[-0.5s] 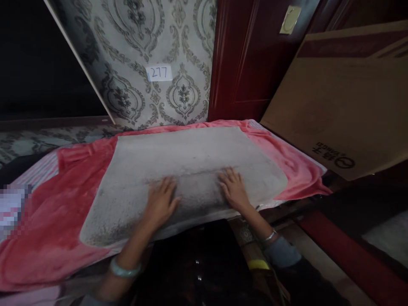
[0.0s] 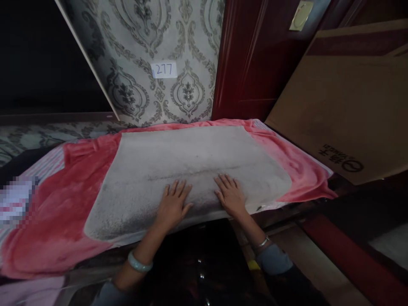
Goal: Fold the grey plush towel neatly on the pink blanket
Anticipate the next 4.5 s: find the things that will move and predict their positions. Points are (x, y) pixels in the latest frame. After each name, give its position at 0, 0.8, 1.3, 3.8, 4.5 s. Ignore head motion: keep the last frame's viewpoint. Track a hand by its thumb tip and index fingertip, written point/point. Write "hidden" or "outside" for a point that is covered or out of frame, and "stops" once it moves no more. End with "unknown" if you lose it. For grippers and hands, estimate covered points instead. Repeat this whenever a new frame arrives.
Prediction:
grey plush towel: (190, 175) (190, 175) (190, 175) (188, 171) (193, 167)
left hand: (189, 202)/(189, 186) (157, 186)/(155, 174) (152, 180)/(150, 169) unknown
right hand: (217, 189)/(215, 178) (232, 171)/(233, 163) (233, 168)/(232, 161) (273, 156)/(275, 156) (253, 161)/(252, 155)

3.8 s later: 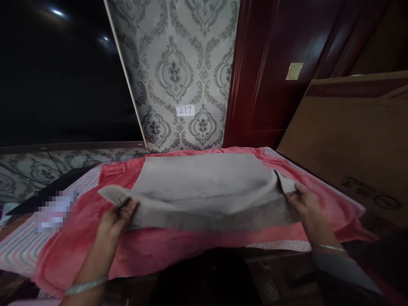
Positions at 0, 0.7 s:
right hand: (289, 185)/(291, 184) (269, 189)/(267, 182)

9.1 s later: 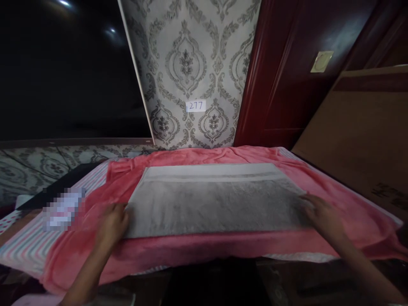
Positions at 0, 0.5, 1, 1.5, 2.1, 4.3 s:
right hand: (302, 205)/(297, 197) (229, 172)/(224, 167) (223, 167)/(221, 167) (224, 166)/(222, 166) (224, 168)/(223, 169) (201, 167)/(198, 163)

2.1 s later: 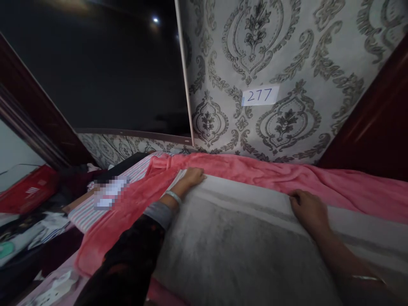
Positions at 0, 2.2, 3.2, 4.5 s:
grey plush towel: (258, 247) (271, 271) (275, 264) (275, 264)
left hand: (205, 177)/(203, 178) (168, 191)/(167, 188) (168, 200)/(175, 187) (197, 203)/(199, 188)
right hand: (292, 196)/(289, 196) (250, 187)/(246, 178) (182, 198)/(186, 186) outside/(223, 304)

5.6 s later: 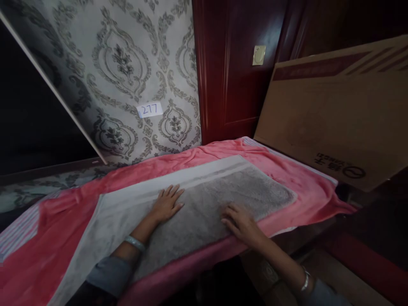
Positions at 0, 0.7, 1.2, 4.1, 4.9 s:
left hand: (183, 204)/(183, 191) (212, 175)/(211, 169) (212, 173)/(210, 166) (80, 256)/(75, 256) (172, 219)/(167, 204)
right hand: (222, 222)/(222, 222) (252, 199)/(248, 192) (249, 187)/(246, 182) (271, 182)/(275, 180) (195, 210)/(192, 198)

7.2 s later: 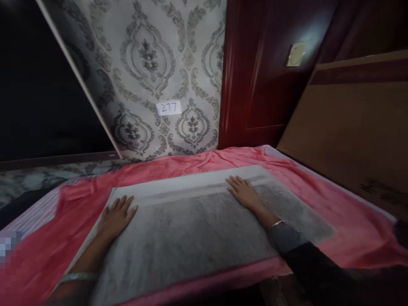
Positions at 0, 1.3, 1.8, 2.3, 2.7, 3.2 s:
left hand: (134, 207)/(132, 197) (139, 232)/(139, 217) (168, 260)/(171, 235) (201, 244)/(200, 220) (205, 268)/(206, 240) (200, 270)/(202, 241)
right hand: (229, 188)/(227, 181) (226, 204)/(225, 192) (209, 250)/(201, 231) (226, 222)/(221, 204) (234, 246)/(227, 226) (265, 219)/(270, 206)

